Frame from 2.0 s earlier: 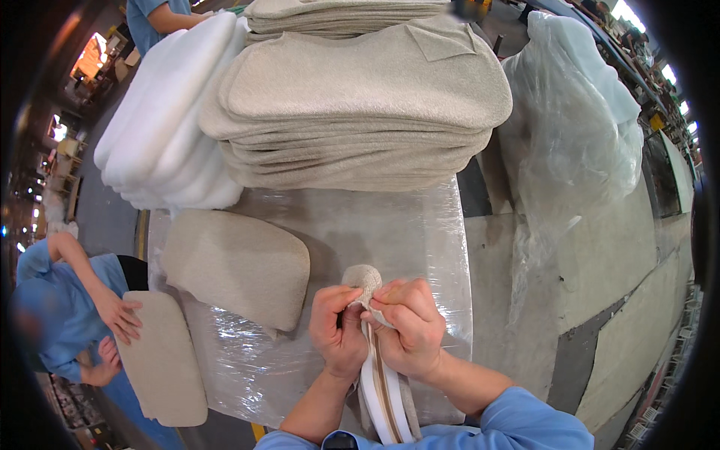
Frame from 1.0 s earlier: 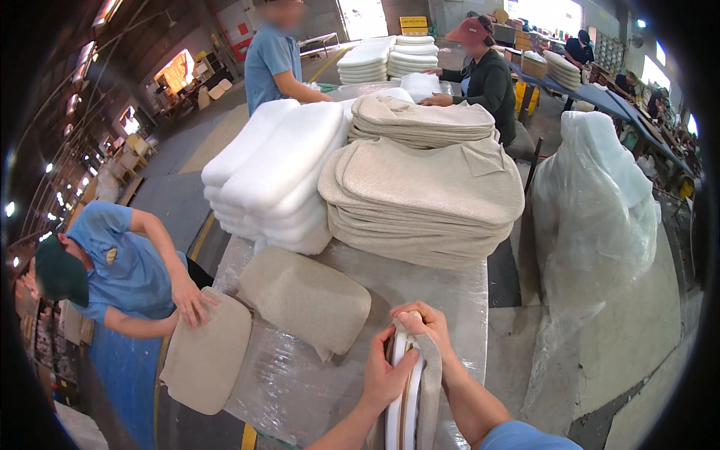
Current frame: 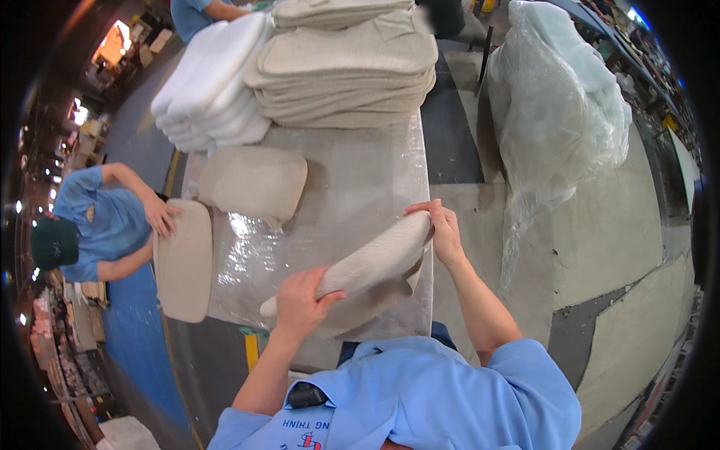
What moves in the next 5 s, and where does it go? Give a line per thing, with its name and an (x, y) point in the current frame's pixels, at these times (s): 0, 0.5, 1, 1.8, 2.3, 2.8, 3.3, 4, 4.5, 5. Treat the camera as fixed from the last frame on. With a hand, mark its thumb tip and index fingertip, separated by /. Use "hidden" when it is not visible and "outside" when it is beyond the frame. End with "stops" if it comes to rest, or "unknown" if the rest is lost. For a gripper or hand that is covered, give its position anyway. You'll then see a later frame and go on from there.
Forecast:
beige fabric-covered chair back cushion: (360, 272) (375, 292) (380, 302) (379, 305) (376, 291) (371, 323) (368, 323) (370, 328) (368, 307) (372, 313)
left hand: (349, 298)/(327, 270) (350, 288)/(338, 273) (343, 265)/(341, 268) (345, 251)/(341, 252) (326, 272)/(322, 271) (325, 296)/(322, 295) (328, 291)/(326, 289) (313, 343)/(293, 321) (304, 298)/(308, 309) (365, 363)/(366, 321)
right hand: (435, 198)/(411, 211) (437, 239)/(427, 243) (398, 260)/(394, 235) (362, 253)/(367, 249) (376, 250)/(385, 246) (380, 276)/(388, 274) (385, 273)/(388, 270) (422, 323)/(453, 286) (418, 269)/(425, 277) (424, 274)/(437, 267)

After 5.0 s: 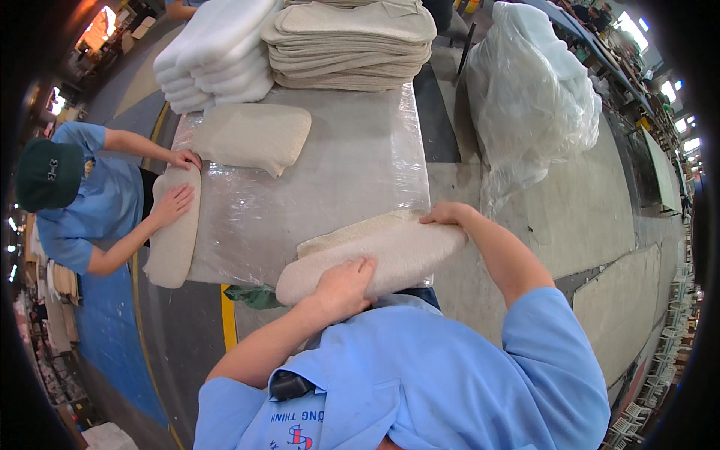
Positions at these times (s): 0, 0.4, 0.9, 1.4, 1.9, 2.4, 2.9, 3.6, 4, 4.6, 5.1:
beige fabric-covered chair back cushion: (374, 259) (373, 271) (374, 275) (375, 275) (374, 275) (365, 263) (361, 256) (332, 237) (377, 216) (373, 243) (358, 273)
left hand: (376, 304)/(373, 259) (379, 289)/(372, 260) (374, 256)/(363, 239) (352, 227)/(343, 235) (329, 245)/(321, 245) (294, 238)/(297, 242) (261, 261)/(291, 260) (239, 157)/(269, 170) (313, 169)/(300, 159) (345, 218)/(350, 218) (346, 255)/(341, 249)
right hand: (418, 222)/(428, 219) (384, 264)/(381, 250) (383, 229)/(378, 220) (373, 218)/(375, 213) (391, 223)/(391, 218) (398, 205)/(395, 198) (473, 196)/(449, 203) (401, 292)/(388, 237) (410, 245)/(411, 220) (368, 288)/(371, 263) (389, 285)/(383, 277)

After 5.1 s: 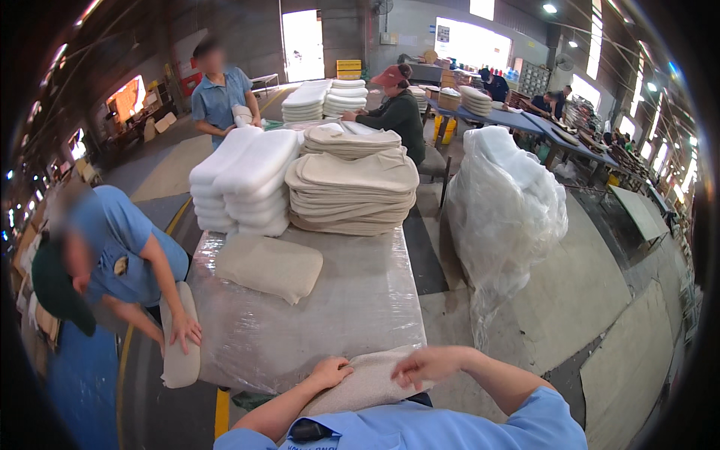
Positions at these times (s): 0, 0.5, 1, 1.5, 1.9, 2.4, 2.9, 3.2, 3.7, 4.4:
beige fabric-covered chair back cushion: (366, 385) (369, 392) (368, 393) (373, 388) (364, 383) (364, 383) (369, 387) (368, 385) (358, 387) (351, 366)
left hand: (355, 369)/(350, 365) (359, 369)/(349, 370) (353, 356)/(348, 362) (341, 371)/(329, 374) (326, 364)/(322, 370) (327, 362)/(325, 371) (329, 363)/(324, 374) (327, 361)/(322, 366) (284, 399)/(309, 402) (246, 345)/(271, 337)
right hand: (396, 383)/(390, 381) (373, 370)/(372, 362) (373, 365)/(378, 357) (388, 358)/(392, 350) (389, 349)/(394, 343) (397, 349)/(399, 344) (397, 347)/(400, 344) (396, 342)/(401, 342) (451, 349)/(437, 360) (438, 347)/(422, 351)

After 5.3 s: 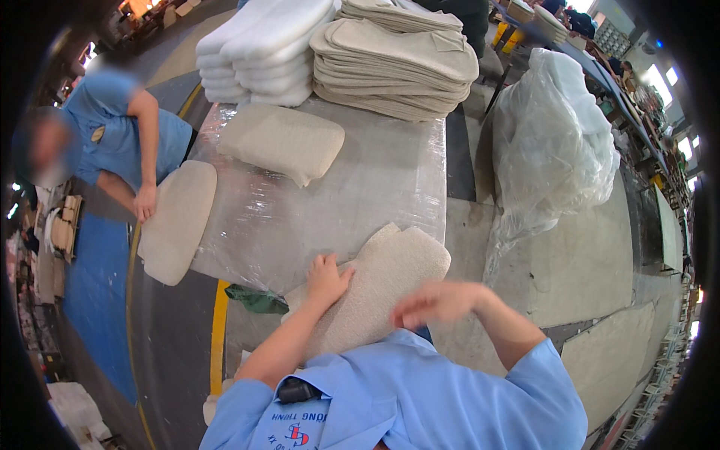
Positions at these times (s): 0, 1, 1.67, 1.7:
left hand: (351, 270)/(337, 257) (351, 242)/(343, 253) (339, 254)/(333, 247) (332, 261)/(327, 248)
right hand: (400, 316)/(387, 313) (366, 234)/(366, 233) (364, 224)/(363, 227) (367, 219)/(367, 223)

